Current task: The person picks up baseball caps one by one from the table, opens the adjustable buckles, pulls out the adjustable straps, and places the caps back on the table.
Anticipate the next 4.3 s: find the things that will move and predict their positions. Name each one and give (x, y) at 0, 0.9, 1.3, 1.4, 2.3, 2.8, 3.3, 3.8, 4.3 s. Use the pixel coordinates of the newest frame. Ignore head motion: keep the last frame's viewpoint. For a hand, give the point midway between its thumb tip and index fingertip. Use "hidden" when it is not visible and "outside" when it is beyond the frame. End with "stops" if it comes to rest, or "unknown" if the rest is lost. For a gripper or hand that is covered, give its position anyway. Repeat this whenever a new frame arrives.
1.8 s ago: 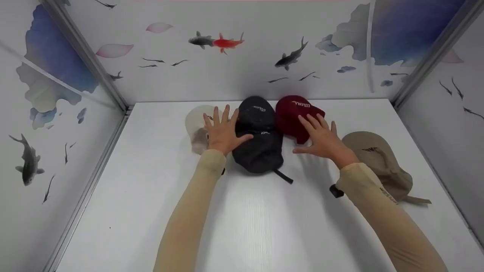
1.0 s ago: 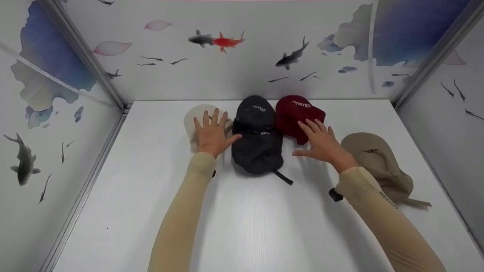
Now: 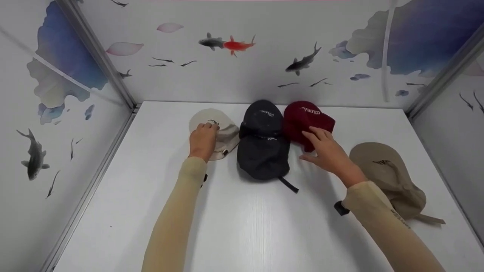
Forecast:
cream baseball cap: (215, 134) (212, 143) (211, 145) (211, 146) (216, 146) (222, 150) (232, 155) (242, 160) (249, 162)
left hand: (220, 132) (209, 123) (209, 123) (209, 123) (215, 121) (223, 124) (234, 127) (247, 131) (255, 133)
right hand: (305, 146) (297, 147) (293, 149) (293, 150) (287, 152) (283, 154) (275, 157) (266, 169) (269, 179)

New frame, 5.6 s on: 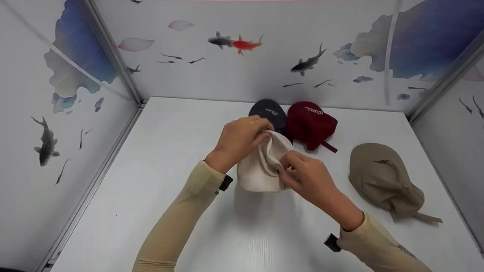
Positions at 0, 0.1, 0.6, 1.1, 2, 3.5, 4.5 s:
cream baseball cap: (263, 161) (264, 162) (265, 162) (257, 153) (257, 150) (253, 145) (253, 144)
left hand: (273, 133) (274, 135) (273, 149) (265, 168) (262, 161) (270, 159) (273, 160)
right hand: (285, 169) (287, 169) (287, 162) (277, 159) (276, 167) (278, 163) (278, 162)

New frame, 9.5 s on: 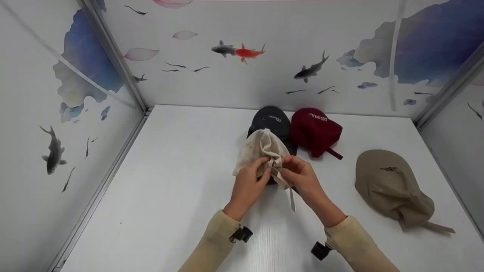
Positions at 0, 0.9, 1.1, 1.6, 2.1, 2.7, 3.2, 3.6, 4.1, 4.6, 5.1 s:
left hand: (274, 164) (269, 166) (268, 166) (266, 165) (263, 164) (272, 166) (270, 166) (268, 166) (263, 165) (257, 164) (252, 163)

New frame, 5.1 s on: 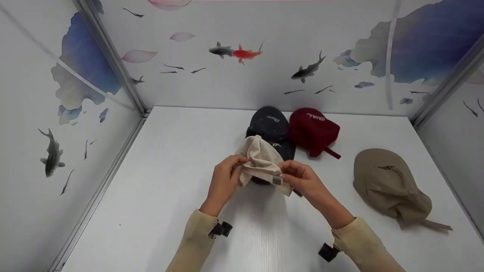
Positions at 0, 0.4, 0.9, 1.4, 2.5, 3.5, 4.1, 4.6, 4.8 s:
cream baseball cap: (260, 160) (260, 163) (256, 168) (253, 186) (249, 187) (241, 176) (232, 163) (226, 150) (223, 144)
left hand: (250, 163) (247, 163) (245, 159) (250, 161) (246, 162) (234, 152) (225, 140) (219, 127) (217, 122)
right hand: (281, 175) (281, 175) (281, 176) (280, 178) (284, 177) (300, 167) (309, 164) (318, 162) (324, 162)

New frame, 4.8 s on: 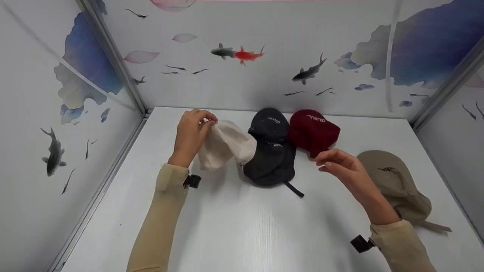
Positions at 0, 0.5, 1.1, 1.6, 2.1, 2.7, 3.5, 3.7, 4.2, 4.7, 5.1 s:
cream baseball cap: (225, 144) (221, 142) (220, 146) (215, 141) (215, 134) stops
khaki baseball cap: (392, 187) (392, 187) (392, 187) (392, 187) (392, 187) (392, 187) (389, 187) (387, 188) (380, 190) (372, 195) (365, 198)
left hand: (220, 122) (218, 122) (218, 132) (218, 134) (229, 140) (229, 145) (232, 152) (232, 154) (235, 157) (238, 159) (242, 160)
right hand: (325, 163) (340, 164) (357, 164) (379, 163) (393, 170) (405, 183) (407, 191) (407, 191) (400, 183) (391, 180) (384, 177)

